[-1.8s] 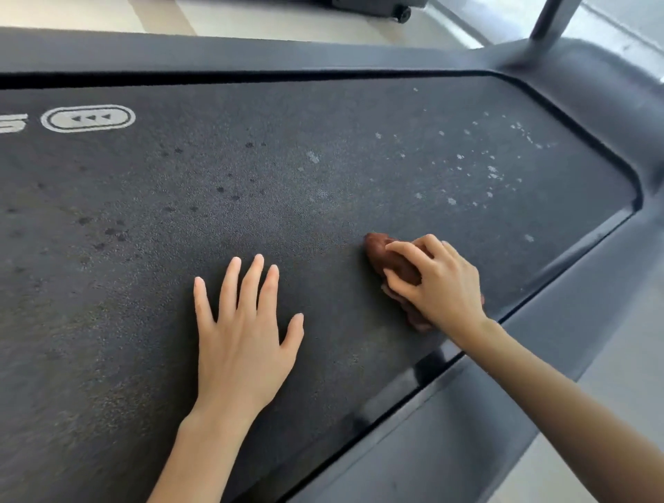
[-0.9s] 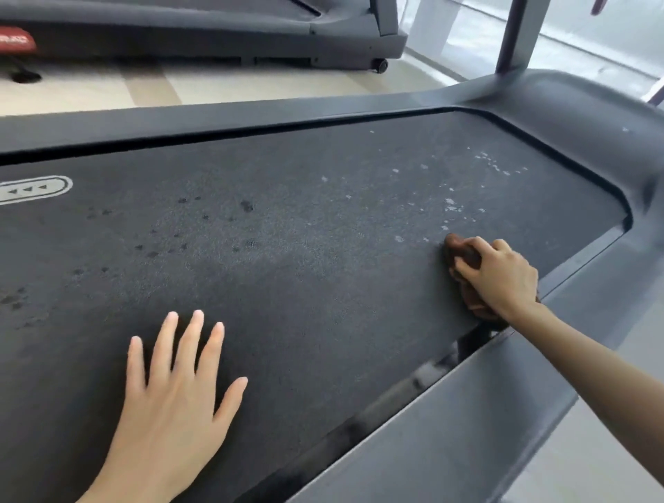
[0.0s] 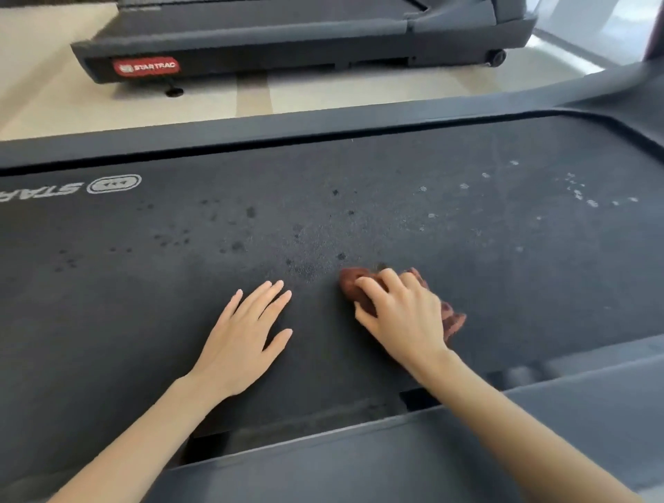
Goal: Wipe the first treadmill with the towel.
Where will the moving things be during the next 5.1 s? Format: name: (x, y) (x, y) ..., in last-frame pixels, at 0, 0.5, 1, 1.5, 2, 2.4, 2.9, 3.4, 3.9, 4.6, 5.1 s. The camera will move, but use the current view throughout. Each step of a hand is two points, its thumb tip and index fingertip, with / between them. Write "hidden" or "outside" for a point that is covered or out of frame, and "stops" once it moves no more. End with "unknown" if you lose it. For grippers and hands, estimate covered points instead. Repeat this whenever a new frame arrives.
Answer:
brown towel: (396, 304) (421, 287) (359, 296) (320, 318) (319, 309) (407, 284) (354, 350) (396, 342) (523, 317) (574, 266) (575, 271)
left hand: (287, 326)/(287, 288) (259, 321)/(258, 288) (258, 322)/(261, 291) (250, 325)/(243, 282) (248, 326)/(238, 287) (244, 321)/(241, 291) (245, 332)/(260, 304) (276, 370)/(298, 343) (286, 370)/(306, 339) (412, 298)/(401, 268) (412, 298)/(400, 266)
right hand: (362, 307)/(371, 294) (387, 282)/(391, 267) (333, 284)/(337, 269) (289, 315)/(298, 300) (282, 297)/(299, 288) (380, 269)/(396, 257) (321, 341)/(333, 325) (365, 322)/(380, 313) (495, 289)/(512, 275) (537, 242)/(548, 234) (537, 251)/(541, 239)

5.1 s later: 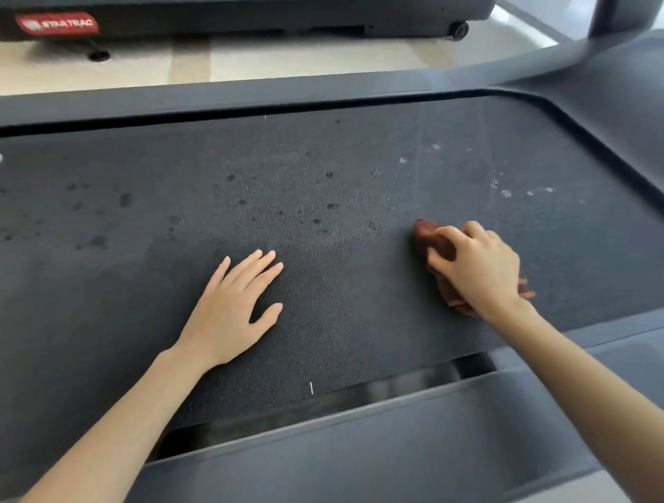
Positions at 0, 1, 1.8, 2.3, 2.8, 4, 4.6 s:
brown towel: (467, 270) (402, 321) (468, 319) (502, 311) (545, 295) (566, 277) (554, 258)
left hand: (279, 302)/(281, 264) (315, 301)/(327, 264) (321, 303)/(334, 269) (421, 284)/(419, 246) (459, 289)/(452, 251) (452, 287)/(448, 256) (432, 288)/(425, 253)
right hand: (430, 247)/(439, 234) (372, 303)/(381, 293) (442, 300)/(449, 281) (470, 301)/(469, 286) (511, 285)/(518, 275) (529, 257)/(543, 251) (519, 233)/(533, 228)

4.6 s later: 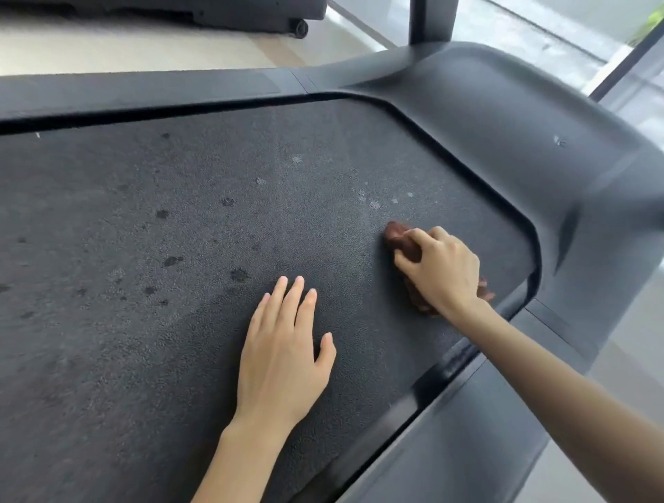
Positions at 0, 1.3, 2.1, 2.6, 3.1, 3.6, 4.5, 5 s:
brown towel: (431, 270) (490, 245) (505, 259) (489, 211) (428, 223) (380, 244) (219, 293) outside
left hand: (323, 338)/(308, 296) (434, 263)/(422, 236) (432, 266)/(419, 243) (431, 266)/(421, 243) (391, 287)/(386, 266) (310, 325)/(312, 294) (209, 427)/(218, 373) outside
right hand: (396, 249)/(406, 240) (460, 234)/(466, 226) (490, 251)/(489, 242) (465, 189)/(473, 187) (398, 215)/(406, 211) (351, 246)/(345, 235) (177, 325)/(162, 306) outside

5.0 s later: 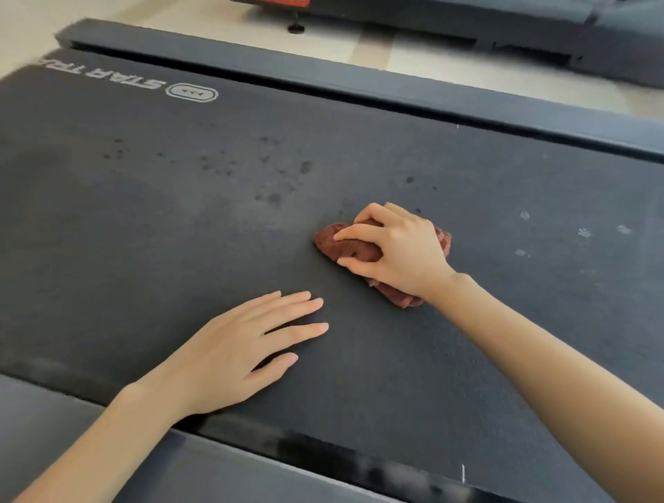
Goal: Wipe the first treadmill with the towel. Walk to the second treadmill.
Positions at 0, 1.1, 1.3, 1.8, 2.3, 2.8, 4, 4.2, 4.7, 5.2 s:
brown towel: (384, 255) (337, 296) (288, 298) hidden hidden hidden hidden hidden hidden hidden
left hand: (297, 350)/(327, 321) (207, 331)/(223, 291) (154, 359)/(169, 313) unknown
right hand: (341, 258)/(340, 239) (302, 293)/(304, 272) (251, 296)/(253, 269) unknown

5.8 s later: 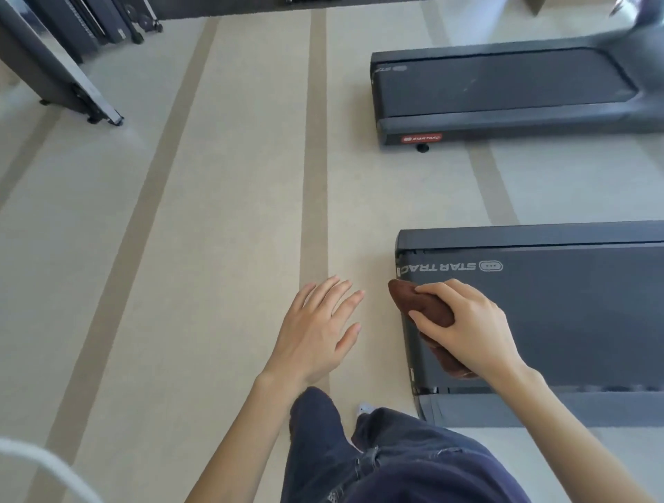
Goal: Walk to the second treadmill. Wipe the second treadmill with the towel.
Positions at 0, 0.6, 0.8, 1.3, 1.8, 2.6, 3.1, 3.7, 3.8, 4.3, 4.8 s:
brown towel: (434, 324) (327, 214) (325, 202) (381, 145) (430, 104) (469, 66) (514, 99) (489, 155) (482, 168) (436, 261) (434, 305)
left hand: (356, 320)/(356, 293) (255, 181)/(269, 177) (267, 162)/(282, 157) (331, 95)/(345, 101) (404, 62)/(415, 69) (481, 40)/(498, 42) (561, 68)/(577, 80) (542, 141)/(546, 156) (536, 158)/(537, 173) (466, 262)/(468, 274) (454, 272)/(457, 286)
right hand: (414, 315)/(416, 294) (316, 202)/(326, 192) (318, 191)/(327, 182) (378, 137)/(387, 132) (430, 97)/(441, 96) (476, 61)/(486, 65) (525, 98)/(531, 104) (506, 156)/(504, 167) (498, 171)/(496, 181) (445, 264)/(443, 271) (449, 310)/(445, 316)

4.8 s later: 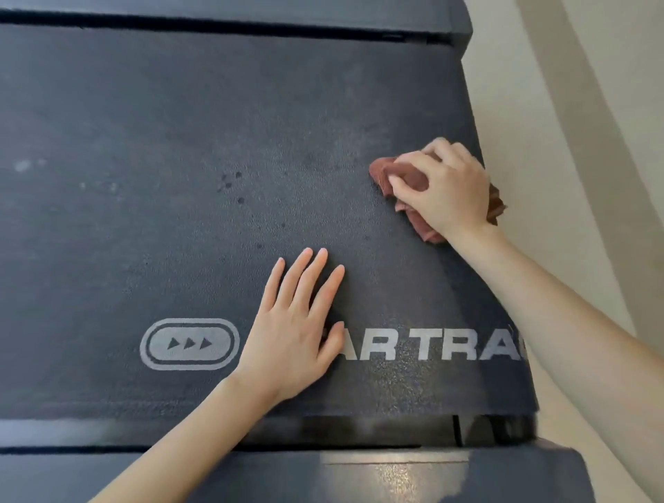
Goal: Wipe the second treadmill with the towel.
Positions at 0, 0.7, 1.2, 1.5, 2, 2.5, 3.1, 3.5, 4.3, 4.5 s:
brown towel: (432, 196) (388, 225) (409, 356) (347, 215) (405, 371) (295, 244) (289, 227) (212, 237) (167, 209) (115, 340)
left hand: (338, 319)/(334, 269) (293, 311)/(298, 264) (265, 298)/(252, 259) (262, 301)/(255, 261) (250, 312)/(223, 260) (165, 316)/(181, 267) (95, 308)/(136, 260) (9, 313)/(65, 260) outside/(55, 269) (15, 314)/(44, 256)
right hand: (394, 170)/(402, 163) (340, 204)/(348, 198) (356, 354)/(365, 337) (294, 196)/(307, 181) (355, 385)/(359, 363) (239, 237)/(241, 220) (245, 204)/(262, 188) (166, 220)/(187, 207) (119, 192)/(142, 180) (74, 323)/(100, 300)

